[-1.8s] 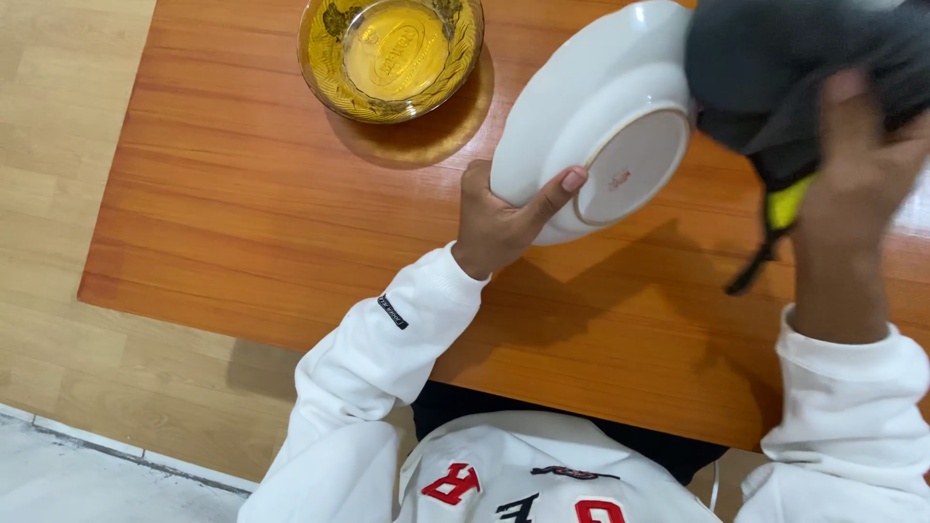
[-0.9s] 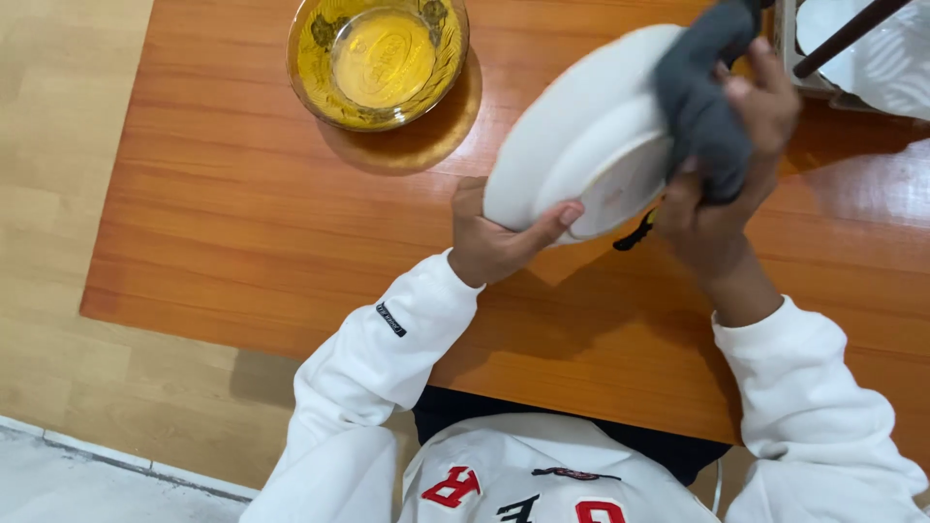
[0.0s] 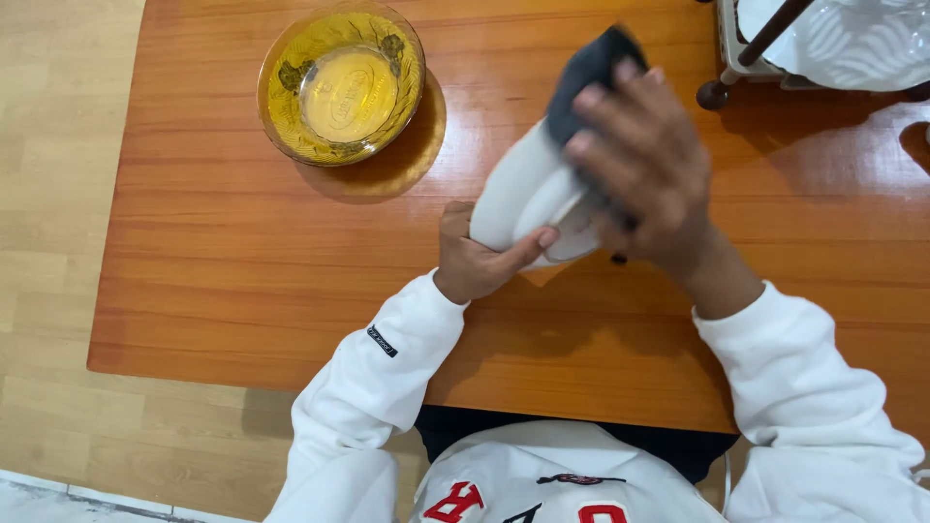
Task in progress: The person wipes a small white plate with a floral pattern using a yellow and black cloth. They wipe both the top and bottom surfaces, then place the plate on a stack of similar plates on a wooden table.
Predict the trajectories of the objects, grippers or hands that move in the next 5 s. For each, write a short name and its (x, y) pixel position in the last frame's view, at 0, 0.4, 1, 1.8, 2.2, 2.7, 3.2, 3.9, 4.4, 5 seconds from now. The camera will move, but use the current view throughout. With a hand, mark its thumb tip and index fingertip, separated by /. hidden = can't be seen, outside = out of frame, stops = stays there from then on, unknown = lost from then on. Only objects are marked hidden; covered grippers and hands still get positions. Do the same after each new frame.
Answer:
white ceramic plate: (549, 186) (578, 175) (561, 164) (559, 193) (553, 217) (565, 191) (566, 190) (579, 204) (582, 206) (597, 256)
yellow and dark gray cloth: (593, 109) (683, 108) (680, 118) (618, 137) (599, 171) (664, 147) (668, 129) (610, 124) (575, 132) (615, 144)
left hand: (547, 234)/(533, 224) (539, 208)/(535, 170) (447, 136)/(486, 141) (474, 189)/(485, 209) (494, 202)/(496, 216) (455, 175)/(467, 208) (462, 173)/(481, 196) (492, 169)/(523, 174) (500, 169)/(527, 167) (522, 191)/(546, 197)
right hand: (570, 190)/(568, 141) (665, 113)/(660, 60) (661, 107)/(645, 81) (621, 161)/(627, 103) (601, 186)/(598, 141) (669, 139)/(654, 110) (653, 117)/(653, 80) (600, 149)/(593, 115) (591, 176)/(564, 135) (611, 170)/(597, 139)

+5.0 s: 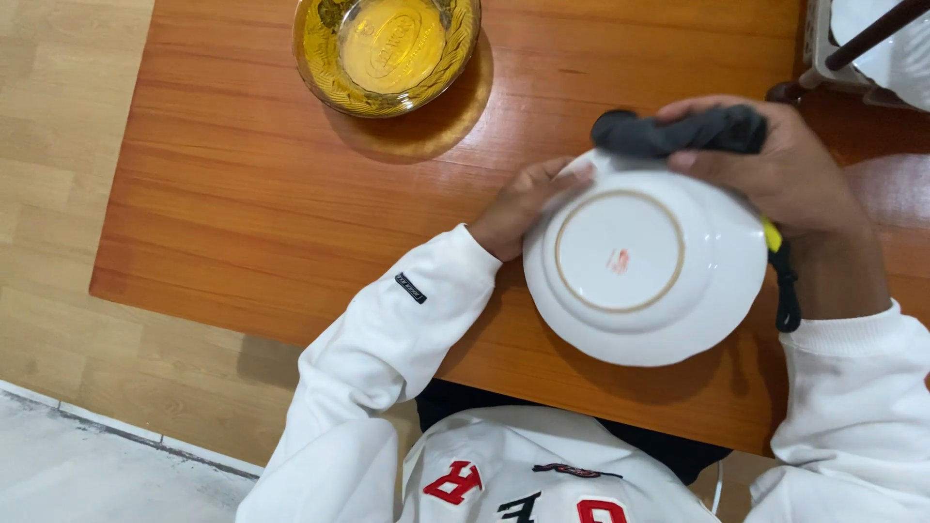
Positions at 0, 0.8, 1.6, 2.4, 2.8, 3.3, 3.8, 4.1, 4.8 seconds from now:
white ceramic plate: (644, 254) (652, 247) (627, 174) (616, 234) (633, 206) (644, 154) stops
yellow and dark gray cloth: (690, 134) (673, 129) (716, 100) (630, 132) (623, 179) (659, 112) (661, 133) (650, 134) (637, 95)
left hand: (572, 172)/(595, 181) (591, 173)/(601, 179) (531, 121)/(556, 116) (553, 156)/(575, 159) (554, 124)/(574, 129) (604, 48)/(612, 58) (671, 154)/(699, 103) (679, 179)/(695, 105) (637, 135)/(637, 88)
right hand: (680, 163)/(669, 124) (659, 183)/(651, 118) (711, 185)/(692, 110) (616, 194)/(600, 150) (654, 197)/(686, 104) (755, 109)/(717, 111) (745, 109)/(711, 127) (743, 114)/(713, 133) (744, 108)/(711, 136)

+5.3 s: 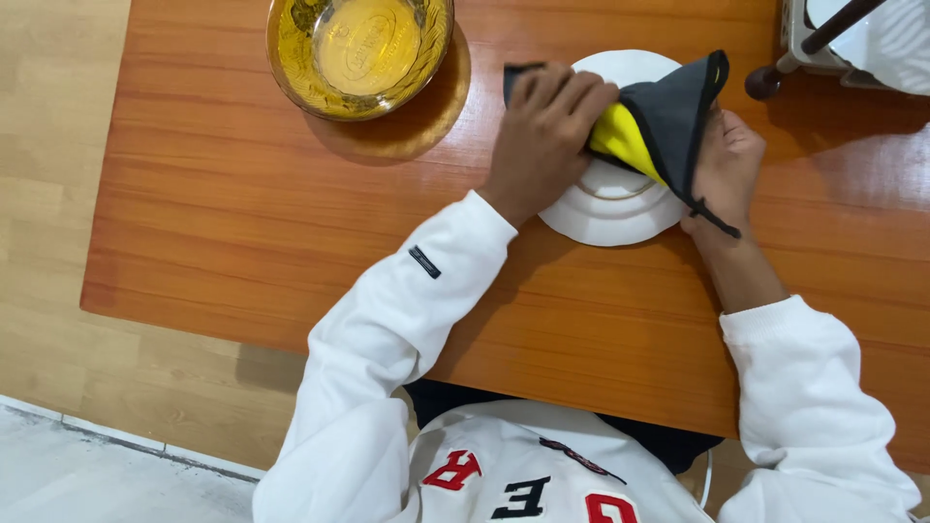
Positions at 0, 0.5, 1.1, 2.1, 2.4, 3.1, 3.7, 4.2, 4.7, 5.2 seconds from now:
yellow and dark gray cloth: (632, 123) (639, 115) (627, 100) (566, 88) (618, 116) (579, 111) (588, 104) (601, 97) (642, 83) (621, 86)
left hand: (599, 127)/(616, 97) (601, 140)/(635, 85) (595, 133)/(616, 64) (580, 100)/(624, 65) (658, 145)/(707, 124) (601, 101)/(622, 68) (577, 100)/(589, 78) (590, 94)/(598, 72) (657, 108)/(670, 67) (648, 128)/(649, 69)

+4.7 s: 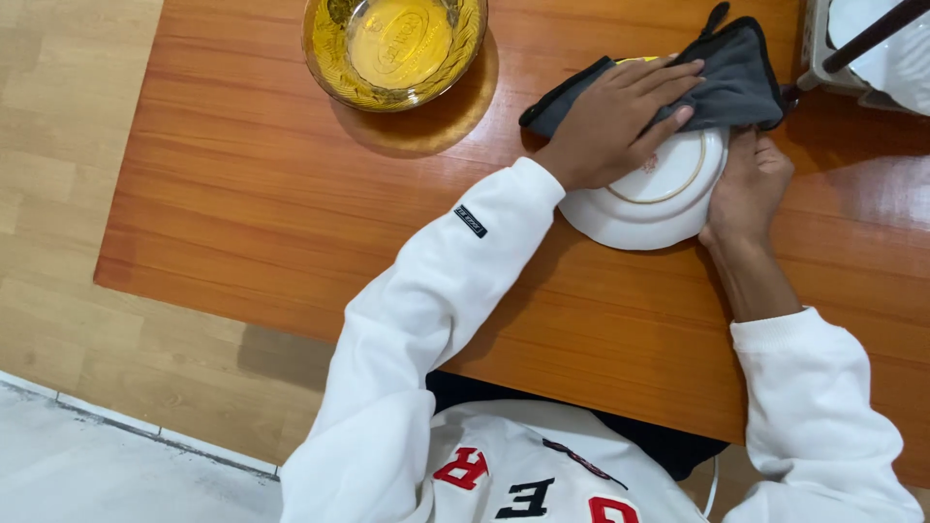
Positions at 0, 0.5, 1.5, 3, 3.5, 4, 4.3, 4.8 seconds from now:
white ceramic plate: (647, 157) (654, 153) (659, 147) (656, 138) (654, 141) (639, 165) (701, 98) (674, 151)
yellow and dark gray cloth: (668, 90) (647, 93) (642, 97) (694, 169) (689, 179) (639, 93) (608, 84) (661, 110)
left hand: (683, 116)/(697, 76) (670, 135)/(675, 78) (663, 158)/(671, 93) (678, 235)/(718, 156) (685, 227)/(725, 156) (654, 70)/(631, 92) (603, 41)/(605, 63) (653, 99)/(677, 51)
right hand: (744, 123)/(720, 142) (753, 116)/(719, 130) (760, 113)/(721, 128) (767, 126)/(731, 125) (754, 140)/(738, 127) (748, 121)/(716, 125) (775, 119)/(762, 93) (777, 119)/(747, 106)

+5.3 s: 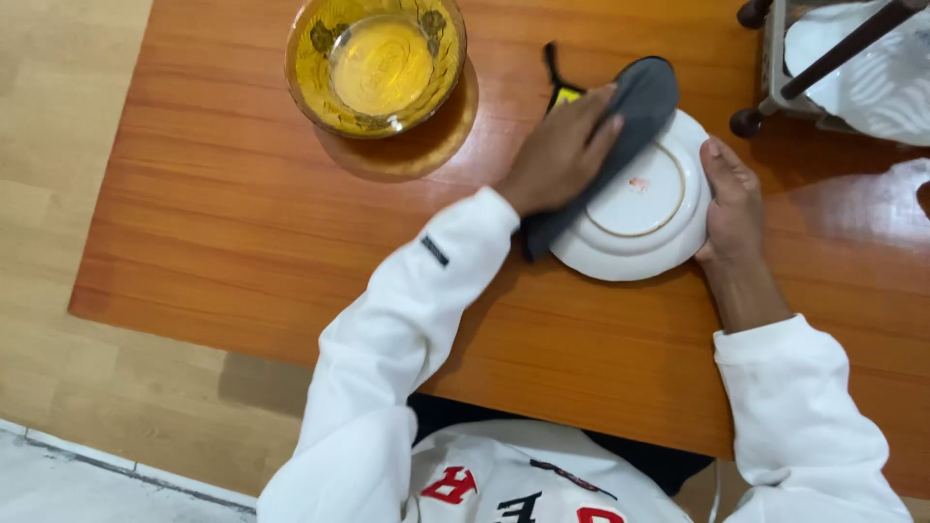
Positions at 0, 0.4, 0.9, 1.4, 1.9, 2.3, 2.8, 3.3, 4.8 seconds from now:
white ceramic plate: (628, 190) (631, 202) (648, 160) (638, 182) (630, 184) (627, 184) (620, 187) (624, 182) (626, 173)
yellow and dark gray cloth: (603, 145) (604, 159) (612, 149) (630, 163) (623, 168) (629, 163) (641, 173) (607, 171) (661, 184)
left hand: (618, 130)/(621, 89) (640, 136)/(638, 92) (616, 124)/(613, 80) (645, 156)/(656, 95) (628, 164)/(648, 111) (639, 139)/(659, 104) (674, 159)/(674, 106) (632, 179)/(613, 106) (664, 236)/(688, 151)
right hand: (714, 146)/(692, 138) (715, 146)/(688, 138) (737, 140)/(738, 113) (725, 138)/(710, 114) (716, 140)/(704, 120) (711, 140)/(703, 121) (700, 151)/(695, 128) (702, 140)/(698, 121) (715, 141)/(697, 137)

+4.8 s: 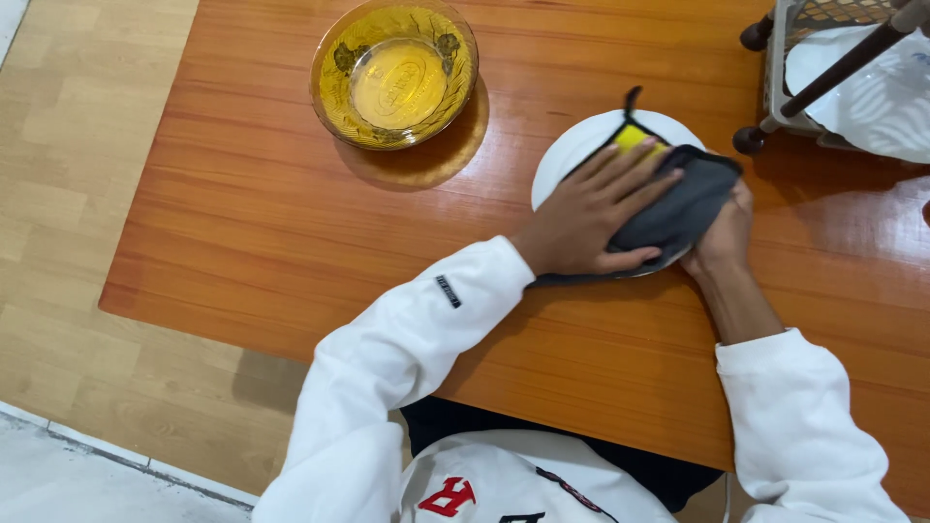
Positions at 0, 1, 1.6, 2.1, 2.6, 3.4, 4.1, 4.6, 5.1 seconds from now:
white ceramic plate: (622, 192) (615, 188) (622, 192) (627, 195) (624, 190) (626, 188) (639, 178) stops
yellow and dark gray cloth: (654, 200) (648, 188) (634, 165) (624, 160) (587, 146) (622, 174) (624, 174) (649, 169) (649, 172)
left hand: (659, 251)/(678, 170) (660, 226)/(661, 141) (650, 184)/(657, 117) (644, 163)/(645, 125) (592, 169)/(599, 114) (666, 180)/(644, 111) (652, 184)/(643, 126) (692, 179)/(676, 119) (694, 191)/(677, 108)
right hand: (705, 162)/(689, 157) (691, 163)/(687, 157) (704, 161)/(700, 158) (699, 159)/(696, 160) (700, 163)/(698, 162) (701, 163)/(701, 163) (720, 161)/(713, 163) (727, 161)/(716, 162) (715, 171)/(702, 159)

